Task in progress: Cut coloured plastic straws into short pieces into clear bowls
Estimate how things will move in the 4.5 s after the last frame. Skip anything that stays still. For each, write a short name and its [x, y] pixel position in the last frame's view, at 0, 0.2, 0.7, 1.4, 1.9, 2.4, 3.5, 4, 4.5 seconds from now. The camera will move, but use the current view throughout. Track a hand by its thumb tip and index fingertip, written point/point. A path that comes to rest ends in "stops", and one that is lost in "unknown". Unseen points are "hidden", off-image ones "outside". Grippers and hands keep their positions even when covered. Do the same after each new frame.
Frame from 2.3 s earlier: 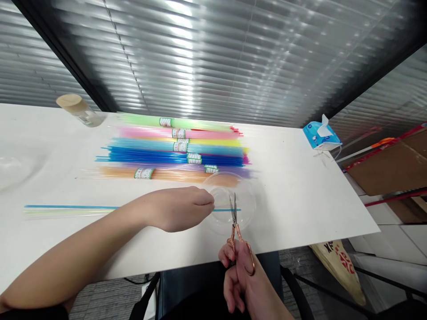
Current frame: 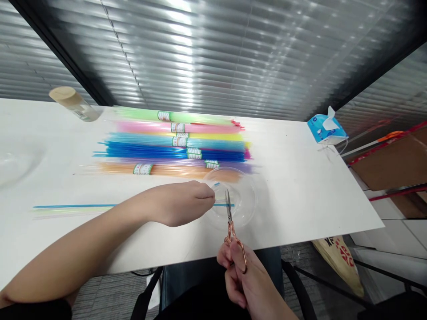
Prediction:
rose-gold scissors: [231, 227] [231, 227] [232, 226] [228, 229] [226, 230] [227, 227] [392, 209] [375, 206] [364, 199]
small bunch of blue, green and pale straws: [115, 206] [115, 206] [115, 207] [114, 211] [116, 212] [114, 215] [209, 186] [212, 191] outside
left hand: [215, 200]/[199, 214] [211, 200]/[198, 212] [210, 202]/[198, 210] [216, 200]/[202, 215] [215, 201]/[204, 218] [216, 200]/[205, 217] [203, 181]/[200, 182] [206, 196]/[197, 206] [214, 206]/[204, 213]
right hand: [234, 236]/[225, 263] [232, 237]/[224, 263] [235, 235]/[227, 262] [235, 240]/[224, 264] [228, 242]/[220, 266] [232, 236]/[221, 262] [373, 208]/[382, 214] [363, 212]/[375, 217] [324, 200]/[339, 206]

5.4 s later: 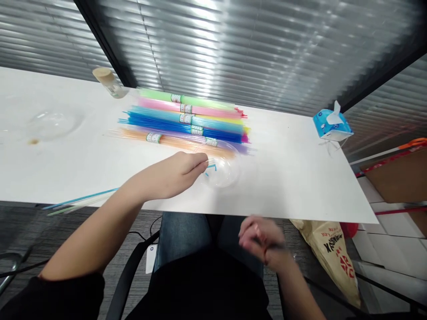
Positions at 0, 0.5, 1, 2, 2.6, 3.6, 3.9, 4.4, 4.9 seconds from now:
rose-gold scissors: [267, 246] [227, 226] [210, 217] [225, 143] [208, 142] [241, 178] [238, 186] [231, 178] [228, 177]
small bunch of blue, green and pale straws: [113, 192] [84, 209] [55, 217] [75, 199] [177, 222] [173, 226] [180, 223] [182, 215] [180, 214]
left hand: [209, 164]/[196, 175] [199, 173]/[184, 185] [187, 171]/[174, 186] [204, 155]/[194, 169] [221, 167]/[216, 181] [202, 170]/[201, 185] [207, 171]/[206, 187] [212, 163]/[209, 184] [211, 163]/[210, 183]

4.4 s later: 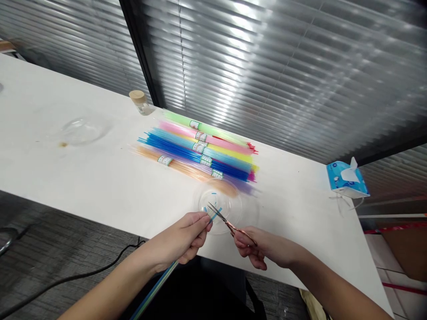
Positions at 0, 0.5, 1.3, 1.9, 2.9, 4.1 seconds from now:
rose-gold scissors: [231, 227] [227, 227] [228, 226] [232, 227] [232, 229] [236, 203]
small bunch of blue, green and pale straws: [172, 268] [171, 264] [173, 259] [178, 256] [182, 256] [182, 265]
left hand: [214, 213]/[207, 230] [214, 210]/[208, 227] [218, 213]/[209, 224] [221, 207]/[211, 223] [223, 207]/[215, 223] [226, 217]/[222, 218]
right hand: [231, 235]/[245, 248] [227, 235]/[244, 251] [227, 234]/[247, 249] [240, 227]/[253, 255] [234, 240]/[254, 257] [220, 214]/[231, 229]

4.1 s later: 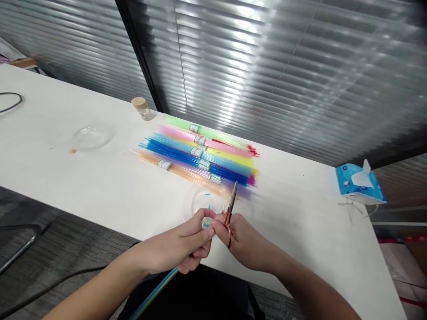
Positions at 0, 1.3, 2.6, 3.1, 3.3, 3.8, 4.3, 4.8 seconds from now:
rose-gold scissors: [230, 212] [214, 156] [222, 178] [227, 196] [244, 205] [225, 250] [221, 242] [220, 241]
small bunch of blue, green and pale straws: [171, 275] [145, 263] [142, 264] [144, 269] [146, 267] [157, 271] [159, 274] [158, 275]
left hand: [217, 226]/[217, 226] [189, 215]/[184, 233] [187, 213]/[180, 231] [186, 217]/[180, 234] [189, 218]/[182, 234] [202, 220]/[195, 238] [206, 223]/[197, 241] [207, 222]/[197, 240]
right hand: [213, 222]/[224, 238] [221, 153]/[220, 156] [225, 182]/[227, 187] [224, 201]/[227, 212] [234, 214]/[239, 234] [230, 274]/[241, 286] [222, 260]/[240, 271] [221, 251]/[242, 275]

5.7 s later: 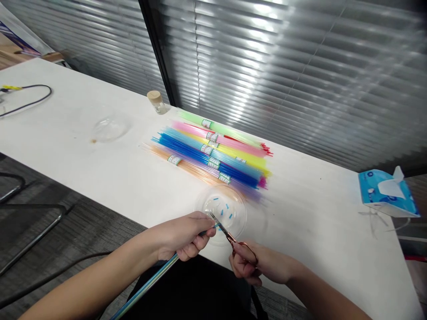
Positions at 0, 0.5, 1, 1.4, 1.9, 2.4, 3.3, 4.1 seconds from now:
rose-gold scissors: [230, 238] [232, 243] [232, 244] [231, 244] [231, 242] [230, 241] [228, 220] [239, 231]
small bunch of blue, green and pale straws: [170, 263] [173, 263] [175, 261] [174, 260] [174, 259] [175, 257] [181, 270] [155, 263]
left hand: [223, 223]/[209, 234] [222, 218]/[210, 233] [215, 230]/[214, 234] [214, 230]/[213, 234] [213, 231]/[213, 232] [215, 229]/[213, 232] [229, 238]/[229, 231] [206, 219]/[195, 234]
right hand: [233, 243]/[252, 272] [236, 249]/[254, 282] [233, 252]/[251, 285] [230, 255]/[247, 283] [233, 248]/[249, 278] [230, 251]/[248, 277] [221, 228]/[229, 247] [234, 241]/[252, 261]

